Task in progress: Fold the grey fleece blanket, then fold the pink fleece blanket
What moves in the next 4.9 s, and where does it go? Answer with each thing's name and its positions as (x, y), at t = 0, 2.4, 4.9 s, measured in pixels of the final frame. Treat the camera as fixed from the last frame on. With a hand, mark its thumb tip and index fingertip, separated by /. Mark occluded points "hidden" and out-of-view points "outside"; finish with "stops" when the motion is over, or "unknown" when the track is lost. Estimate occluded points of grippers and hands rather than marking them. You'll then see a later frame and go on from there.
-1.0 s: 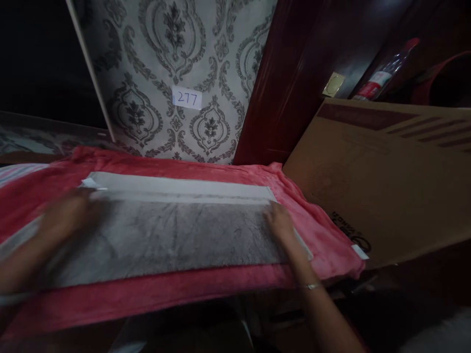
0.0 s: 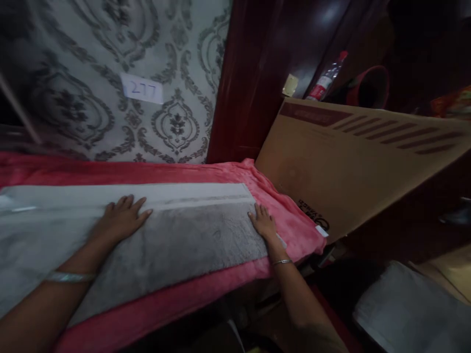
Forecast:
left hand: (148, 212)/(143, 199) (81, 212)/(77, 202) unknown
right hand: (250, 214)/(257, 205) (235, 203)/(237, 196) (221, 202)/(219, 195)

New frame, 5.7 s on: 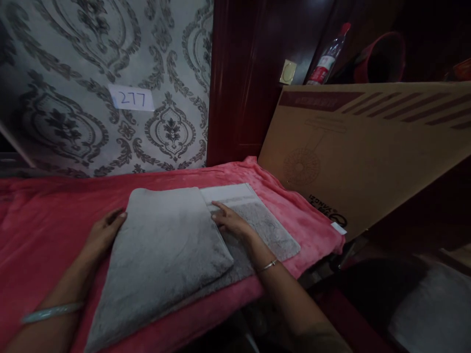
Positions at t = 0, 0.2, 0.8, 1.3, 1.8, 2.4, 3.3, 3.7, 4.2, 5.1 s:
grey fleece blanket: (184, 250) (181, 250) (178, 249) (178, 245) (179, 249) (178, 251) (175, 250) (175, 250) (175, 250) (162, 260)
left hand: (127, 210)/(123, 205) (130, 210)/(121, 203) (130, 212)/(129, 202) (135, 214)/(136, 204) (141, 218)/(140, 207) (145, 220)/(139, 208) (184, 266)/(187, 236) (162, 221)/(166, 211) (143, 209)/(152, 201) (124, 210)/(127, 203)
right hand: (210, 217)/(210, 203) (199, 206)/(198, 193) (198, 206)/(198, 192) (206, 208)/(201, 196) (209, 212)/(207, 199) (223, 239)/(216, 218) (185, 221)/(187, 206) (174, 252)/(174, 226) (207, 241)/(203, 224) (240, 214)/(233, 208)

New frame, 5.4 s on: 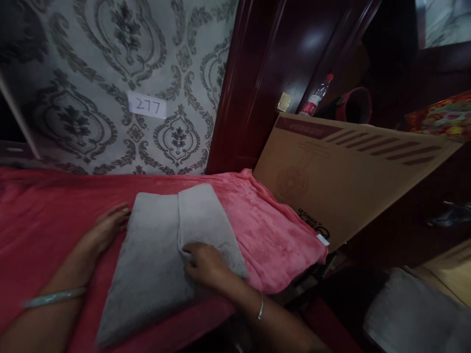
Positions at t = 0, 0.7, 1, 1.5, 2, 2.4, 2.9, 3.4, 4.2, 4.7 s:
grey fleece blanket: (171, 250) (175, 254) (184, 244) (185, 246) (190, 246) (185, 246) (185, 246) (185, 246) (185, 246) (181, 255)
left hand: (130, 210)/(131, 203) (193, 205)/(188, 214) (185, 200)/(186, 191) (171, 214)/(171, 209) unknown
right hand: (188, 264)/(179, 255) (199, 258)/(193, 246) (194, 267)/(182, 245) (171, 294)/(164, 275) (162, 296)/(162, 290) (181, 272)/(183, 240) (177, 286)/(178, 254) (191, 215)/(187, 202) (191, 214)/(185, 206) (231, 249)/(222, 229)

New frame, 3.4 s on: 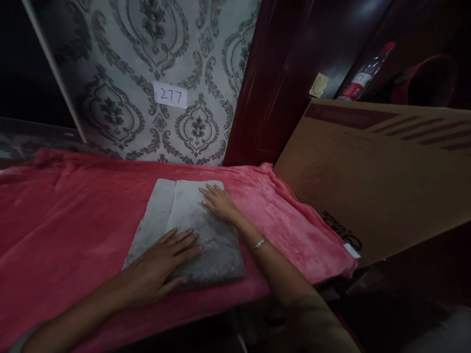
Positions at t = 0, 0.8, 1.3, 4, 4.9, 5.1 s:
grey fleece blanket: (188, 224) (188, 224) (184, 238) outside outside outside
left hand: (187, 279)/(204, 251) (174, 280)/(192, 257) (144, 245)/(165, 236) outside outside outside
right hand: (203, 203)/(200, 190) (204, 202)/(199, 194) (240, 241)/(232, 221) unknown

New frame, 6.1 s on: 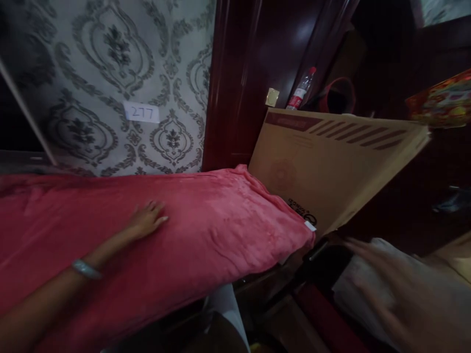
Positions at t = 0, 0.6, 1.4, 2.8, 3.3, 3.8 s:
pink fleece blanket: (140, 250) (140, 250) (140, 250) (115, 246) (110, 240) (104, 233)
left hand: (170, 215)/(170, 209) (144, 236)/(144, 223) (30, 222)/(25, 218) outside unknown
right hand: (326, 273)/(315, 240) (181, 223)/(183, 213) (186, 226)/(186, 216) (187, 229)/(188, 218) stops

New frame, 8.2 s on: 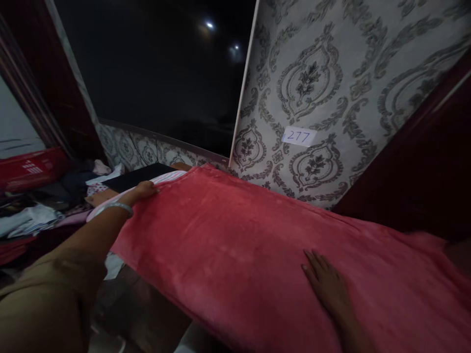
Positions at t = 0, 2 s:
left hand: (162, 189)/(155, 192) (188, 206)/(185, 193)

